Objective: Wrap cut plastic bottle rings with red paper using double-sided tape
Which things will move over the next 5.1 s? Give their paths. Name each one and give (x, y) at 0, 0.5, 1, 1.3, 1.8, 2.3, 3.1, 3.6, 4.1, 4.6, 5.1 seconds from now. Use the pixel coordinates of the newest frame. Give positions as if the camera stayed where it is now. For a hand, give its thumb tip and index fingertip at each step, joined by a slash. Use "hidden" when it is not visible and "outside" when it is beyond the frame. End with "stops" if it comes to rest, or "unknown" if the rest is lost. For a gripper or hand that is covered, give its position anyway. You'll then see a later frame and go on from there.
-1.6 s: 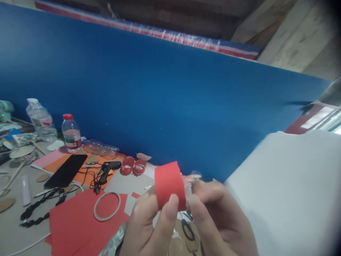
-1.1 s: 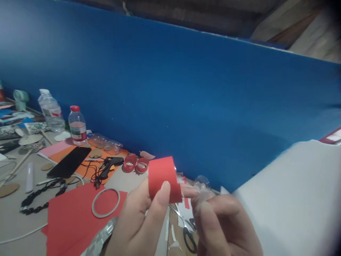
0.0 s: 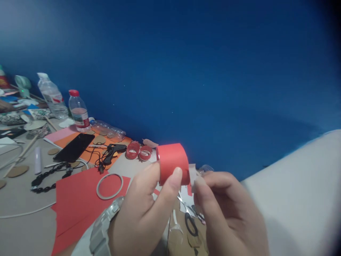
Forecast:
red paper-wrapped plastic ring: (173, 163) (176, 165) (163, 157) (161, 156) (164, 158) (162, 157) (175, 166) (182, 179) stops
white double-sided tape strip: (193, 174) (194, 173) (200, 169) (197, 166) (192, 168) (190, 167) (201, 184) (214, 198) (200, 193) stops
left hand: (179, 166)/(192, 176) (183, 169)/(197, 172) (189, 175)/(188, 162) (187, 174)/(185, 162) (183, 170)/(183, 165) (183, 172)/(178, 155) (189, 182)/(195, 177) (184, 173)/(193, 198) (188, 173)/(185, 199) (186, 174)/(191, 194) (193, 179)/(197, 201)
right hand: (197, 178)/(197, 195) (198, 177)/(197, 192) (212, 174)/(201, 180) (213, 175)/(199, 173) (210, 177)/(195, 176) (206, 179)/(192, 173) (206, 173)/(198, 184) (224, 181)/(220, 201) (208, 175)/(207, 198) (203, 177)/(203, 194) (204, 178)/(204, 192)

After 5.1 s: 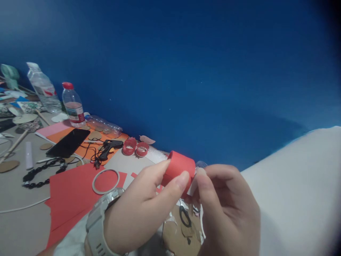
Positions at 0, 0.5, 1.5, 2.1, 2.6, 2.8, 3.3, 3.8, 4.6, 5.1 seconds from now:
red paper-wrapped plastic ring: (180, 171) (180, 171) (181, 171) (182, 173) (181, 173) (181, 173) (181, 173) (183, 174) (190, 180) (193, 182)
white double-sided tape strip: (193, 184) (195, 182) (197, 181) (198, 184) (197, 183) (198, 185) (196, 186) (198, 188) (208, 196) (211, 204)
left hand: (188, 171)/(191, 191) (191, 181)/(203, 181) (189, 187)/(196, 194) (191, 188)/(198, 197) (190, 190)/(203, 195) (191, 191)/(204, 195) (191, 188)/(201, 189) (193, 192)/(210, 180) (192, 198)/(204, 180) (195, 201)/(220, 187)
right hand: (199, 170)/(198, 183) (200, 171)/(199, 183) (205, 172)/(199, 180) (205, 171)/(199, 180) (208, 171)/(201, 183) (208, 169)/(202, 187) (199, 172)/(199, 193) (202, 175)/(199, 194) (215, 176)/(205, 194) (217, 179)/(210, 201)

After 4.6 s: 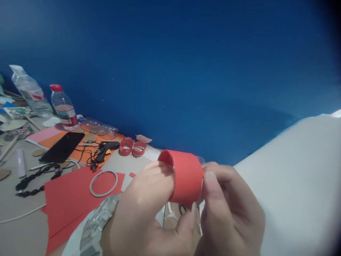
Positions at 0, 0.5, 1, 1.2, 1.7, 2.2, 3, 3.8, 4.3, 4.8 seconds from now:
red paper-wrapped plastic ring: (184, 176) (187, 179) (189, 180) (188, 179) (180, 174) (171, 163) (171, 163) (171, 164) stops
white double-sided tape strip: (201, 192) (204, 200) (208, 198) (205, 199) (196, 188) (187, 168) (194, 178) (197, 182) (208, 188) (205, 188)
left hand: (186, 195)/(197, 176) (189, 198)/(213, 182) (192, 202)/(209, 194) (190, 200)/(217, 181) (173, 174)/(192, 173) (173, 167)/(192, 163) (181, 175)/(186, 171) (180, 177)/(187, 174) (183, 181)/(190, 176) (183, 181)/(187, 173)
right hand: (208, 171)/(198, 191) (210, 174)/(203, 197) (211, 171)/(203, 188) (203, 168)/(205, 194) (208, 168)/(198, 191) (192, 171)/(193, 192) (196, 173)/(200, 198) (196, 174)/(202, 197) (209, 172)/(213, 194) (201, 175)/(211, 203)

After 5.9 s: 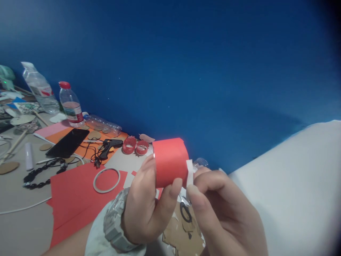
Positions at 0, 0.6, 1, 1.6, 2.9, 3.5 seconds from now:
white double-sided tape strip: (190, 174) (189, 173) (189, 170) (187, 167) (185, 163) (187, 164)
left hand: (181, 179)/(187, 175) (181, 174)/(189, 170) (178, 165)/(188, 178) (177, 165)/(190, 174) (174, 156)/(182, 173) (175, 159)/(181, 178)
right hand: (191, 183)/(193, 207) (191, 181)/(189, 199) (199, 175)/(193, 194) (191, 177)/(189, 193) (187, 175)/(185, 185) (186, 174)/(185, 180)

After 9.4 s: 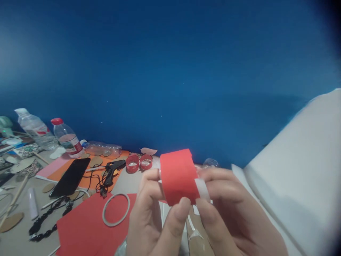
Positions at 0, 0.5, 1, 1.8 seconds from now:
red paper-wrapped plastic ring: (179, 177) (165, 177) (158, 176) (164, 176)
white double-sided tape strip: (202, 189) (185, 193) (170, 190) (185, 190)
left hand: (184, 189)/(187, 189) (167, 183)/(178, 172) (157, 182)/(172, 170) (169, 182)/(175, 175)
right hand: (197, 196)/(194, 195) (185, 200)/(183, 200) (184, 201)/(179, 189) (187, 193)/(183, 197)

